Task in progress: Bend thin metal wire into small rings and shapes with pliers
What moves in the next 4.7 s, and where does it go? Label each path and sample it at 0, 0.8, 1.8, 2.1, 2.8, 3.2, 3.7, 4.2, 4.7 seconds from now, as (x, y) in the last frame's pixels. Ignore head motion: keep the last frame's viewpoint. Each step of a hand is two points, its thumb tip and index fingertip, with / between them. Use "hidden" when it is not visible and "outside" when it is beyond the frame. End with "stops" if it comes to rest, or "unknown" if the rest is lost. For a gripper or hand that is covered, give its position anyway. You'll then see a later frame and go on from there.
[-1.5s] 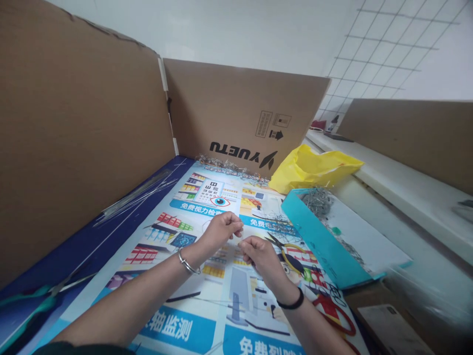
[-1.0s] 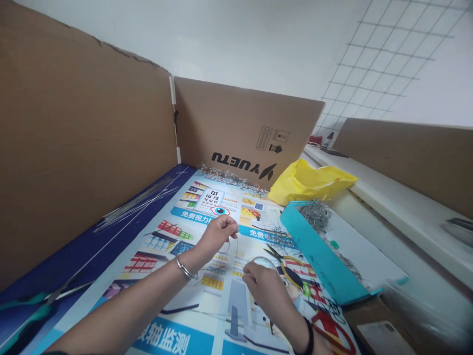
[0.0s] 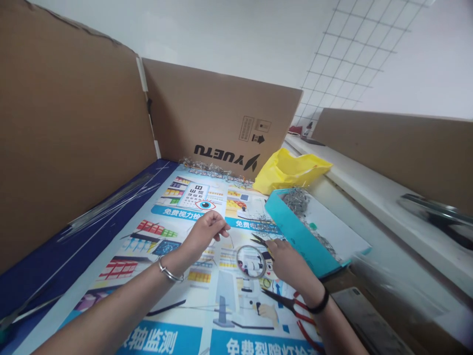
yellow-and-black pliers: (269, 246) (268, 251) (268, 247) (265, 251) (271, 254) (281, 259) stops
red-handled scissors: (295, 307) (295, 307) (295, 307) (295, 307) (295, 307) (306, 304) (322, 311) (342, 295) (420, 313)
thin metal wire piece: (230, 242) (235, 240) (245, 246) (244, 249) (245, 248) (245, 249) (248, 250) (255, 247) (289, 237)
left hand: (226, 221)/(223, 225) (227, 219)/(223, 225) (235, 229)/(232, 235) (242, 250)/(245, 253) (242, 244)/(242, 254) (242, 246)/(243, 254) (244, 248)/(245, 254) (252, 245)/(252, 249) (291, 236)/(286, 242)
right hand: (281, 258)/(267, 243) (276, 253)/(269, 249) (255, 249)/(256, 255) (253, 257)/(253, 261) (265, 256)/(268, 252) (311, 324)/(297, 298) (317, 325)/(301, 298) (279, 277)/(278, 271) (305, 277)/(288, 274)

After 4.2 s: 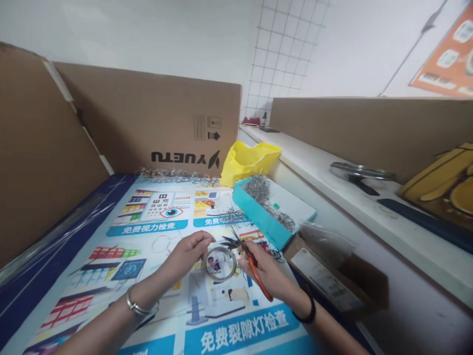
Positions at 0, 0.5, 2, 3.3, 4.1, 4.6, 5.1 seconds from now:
red-handled scissors: (252, 262) (267, 255) (262, 257) (263, 273) (265, 250) (268, 247) (271, 246)
thin metal wire piece: (215, 241) (241, 223) (238, 226) (240, 236) (240, 231) (248, 236) (250, 234)
left hand: (211, 240)/(214, 243) (241, 222)/(241, 228) (236, 225)/(240, 230) (237, 234)/(240, 244) (239, 228)/(240, 236) (249, 240)/(253, 242) (252, 238)/(255, 239)
right hand: (240, 260)/(240, 256) (257, 254)/(247, 255) (259, 257)/(248, 264) (264, 264)/(251, 281) (254, 249)/(255, 237) (259, 245)/(259, 235) (261, 244)/(261, 236)

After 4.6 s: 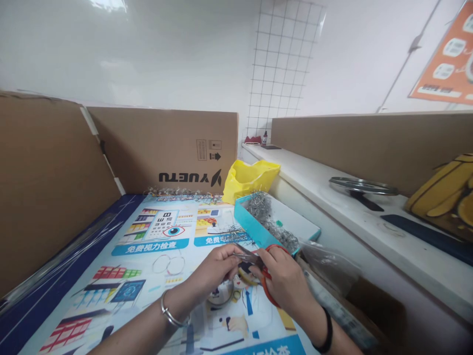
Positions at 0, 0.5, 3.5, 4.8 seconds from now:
red-handled scissors: (262, 268) (266, 267) (291, 255) (269, 298)
thin metal wire piece: (242, 255) (245, 253) (280, 226) hidden
left hand: (242, 260)/(247, 263) (246, 258)/(249, 259) (280, 233)/(277, 233) unknown
right hand: (256, 266)/(256, 255) (258, 265)/(258, 256) (275, 241)/(277, 249) (279, 313)/(261, 292)

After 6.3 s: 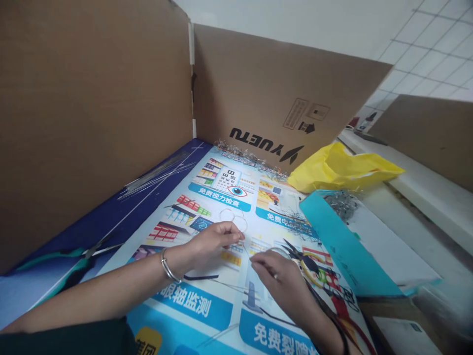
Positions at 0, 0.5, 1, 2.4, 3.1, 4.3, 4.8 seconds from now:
thin metal wire piece: (246, 248) (237, 245) (238, 245) (236, 245) (217, 233) (206, 225) (217, 220)
left hand: (243, 236)/(239, 241) (241, 236)/(238, 240) (239, 237)/(237, 243) (223, 253)/(221, 262) (195, 211)/(192, 216) (161, 192)/(161, 197) (168, 201)/(168, 205)
right hand: (256, 264)/(250, 267) (236, 251)/(236, 257) (239, 253)/(238, 259) (245, 249)/(241, 252) (245, 263)/(238, 267) (244, 254)/(241, 253) (256, 238)/(257, 240)

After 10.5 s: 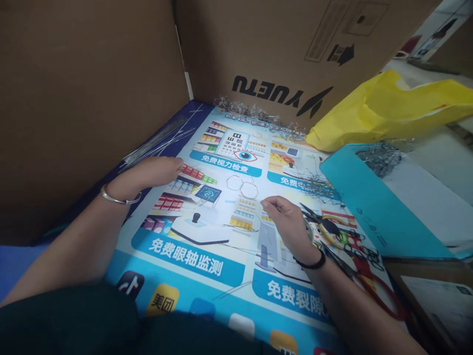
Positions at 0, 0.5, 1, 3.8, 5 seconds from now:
thin metal wire piece: (223, 185) (222, 185) (225, 188) (157, 139) (158, 133)
left hand: (179, 170)/(178, 172) (181, 171)/(180, 173) (177, 172)/(178, 176) (150, 162)/(147, 155) (151, 144)/(153, 143)

